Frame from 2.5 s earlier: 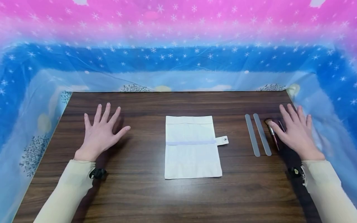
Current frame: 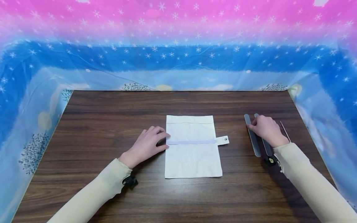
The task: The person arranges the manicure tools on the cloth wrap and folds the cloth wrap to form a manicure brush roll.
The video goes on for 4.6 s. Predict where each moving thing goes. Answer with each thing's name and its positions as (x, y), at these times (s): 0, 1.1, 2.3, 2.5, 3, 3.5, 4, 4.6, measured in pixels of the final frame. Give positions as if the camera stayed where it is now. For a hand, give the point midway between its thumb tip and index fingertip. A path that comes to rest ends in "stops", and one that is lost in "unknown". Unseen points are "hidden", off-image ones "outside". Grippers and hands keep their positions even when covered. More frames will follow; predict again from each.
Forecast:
gray nail file: (253, 136) (245, 132) (231, 117) (224, 116) (207, 115) (192, 116) (183, 115) (178, 117)
right hand: (243, 126) (238, 123) (224, 105) (218, 104) (202, 102) (190, 104) (182, 104) (178, 106)

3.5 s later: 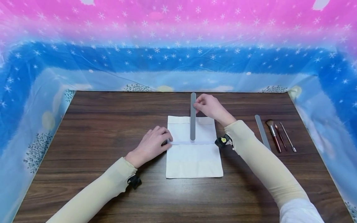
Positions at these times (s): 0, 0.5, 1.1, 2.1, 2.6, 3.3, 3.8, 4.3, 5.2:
gray nail file: (193, 116) (184, 116) (179, 118) (177, 127) (177, 133) (176, 139) (176, 143) (176, 147) (176, 149)
right hand: (191, 105) (183, 105) (179, 107) (175, 110) (175, 115) (173, 120) (173, 124) (173, 129) (175, 129)

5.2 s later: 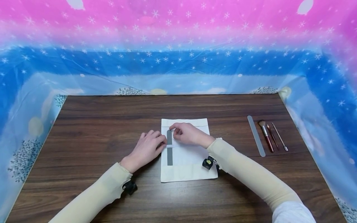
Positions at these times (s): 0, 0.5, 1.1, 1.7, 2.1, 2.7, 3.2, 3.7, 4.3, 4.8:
gray nail file: (256, 136) (256, 136) (256, 136) (256, 136) (257, 137) (256, 137) (253, 137) (251, 136) (244, 135) (236, 134)
left hand: (163, 144) (167, 145) (173, 144) stops
right hand: (169, 131) (180, 130) (203, 126) (227, 123) (243, 121) (244, 122) (241, 123) (239, 121) (232, 118) (223, 113)

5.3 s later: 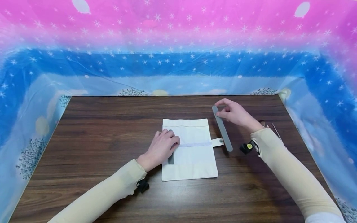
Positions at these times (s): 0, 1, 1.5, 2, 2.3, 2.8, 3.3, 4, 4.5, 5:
gray nail file: (222, 128) (195, 124) (185, 119) (182, 122) (182, 127) (182, 135) (182, 141) (182, 147) (182, 150) (182, 153)
right hand: (210, 109) (188, 104) (181, 100) (179, 103) (178, 108) (178, 116) (178, 121) (178, 127) (178, 130) (181, 130)

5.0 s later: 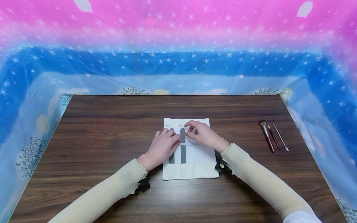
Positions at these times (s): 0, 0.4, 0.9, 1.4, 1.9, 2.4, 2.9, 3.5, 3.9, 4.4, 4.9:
large red-handled brush: (267, 136) (267, 136) (267, 136) (267, 136) (267, 136) (257, 136) (244, 136) (221, 133) (207, 127) (196, 123) (192, 124)
left hand: (176, 142) (178, 141) (183, 141) stops
right hand: (181, 129) (196, 128) (226, 124) (251, 124) (257, 129) (247, 129) (233, 128) (211, 123) (201, 118) (192, 114) (190, 115)

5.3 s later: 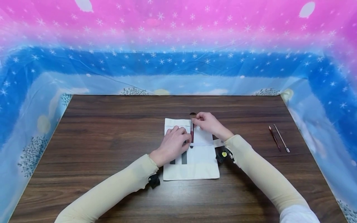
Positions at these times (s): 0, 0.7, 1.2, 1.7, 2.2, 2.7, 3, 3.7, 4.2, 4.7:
large red-handled brush: (192, 130) (193, 143) (193, 144) (193, 148) (193, 151) stops
right hand: (189, 120) (190, 133) (190, 132) (190, 136) (190, 139) (197, 132) (210, 129) (252, 126) (264, 130) (259, 131)

